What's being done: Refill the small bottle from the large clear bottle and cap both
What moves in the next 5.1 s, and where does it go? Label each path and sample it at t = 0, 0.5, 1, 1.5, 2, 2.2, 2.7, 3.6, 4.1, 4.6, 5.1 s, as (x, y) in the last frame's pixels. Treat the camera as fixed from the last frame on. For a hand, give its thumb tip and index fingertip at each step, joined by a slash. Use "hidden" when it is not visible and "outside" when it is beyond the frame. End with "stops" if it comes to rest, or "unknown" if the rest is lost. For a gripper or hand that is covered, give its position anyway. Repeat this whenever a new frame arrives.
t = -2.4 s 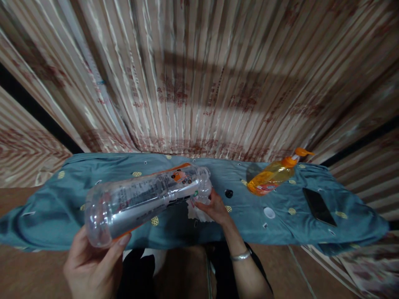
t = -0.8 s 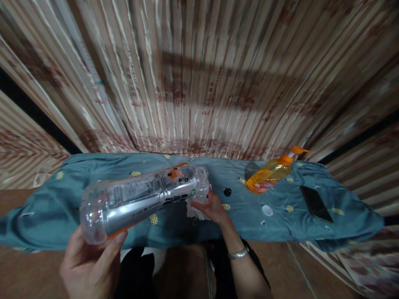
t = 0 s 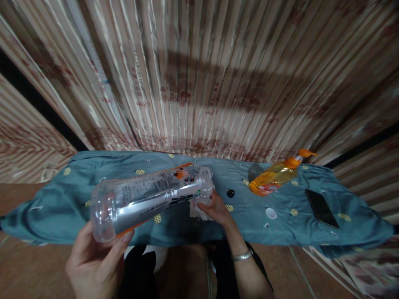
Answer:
left hand: (132, 227)/(108, 212) (133, 225)/(109, 211) (135, 222)/(110, 208) (134, 221)/(109, 206) (125, 224)/(109, 208) (125, 225)/(109, 210) (123, 226)/(110, 210) (132, 222)/(107, 208) stops

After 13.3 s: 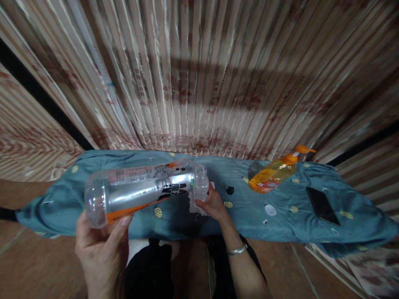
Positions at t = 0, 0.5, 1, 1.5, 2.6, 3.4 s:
large clear bottle with silver and orange label: (143, 189) (146, 189) (147, 189) (145, 189) (146, 184) (148, 175)
left hand: (133, 211)/(101, 197) (134, 211)/(105, 198) (134, 211)/(105, 198) (136, 210)/(104, 197) (135, 205)/(106, 188) (131, 192)/(110, 178)

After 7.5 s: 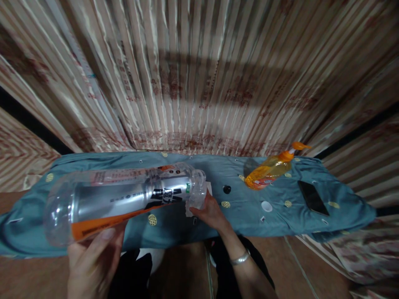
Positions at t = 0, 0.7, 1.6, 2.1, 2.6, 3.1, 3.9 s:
left hand: (118, 219)/(111, 210) (112, 222)/(115, 213) (137, 217)/(125, 230) (135, 216)/(126, 210) (136, 215)/(130, 204) (133, 214)/(129, 205) (132, 216)/(130, 206)

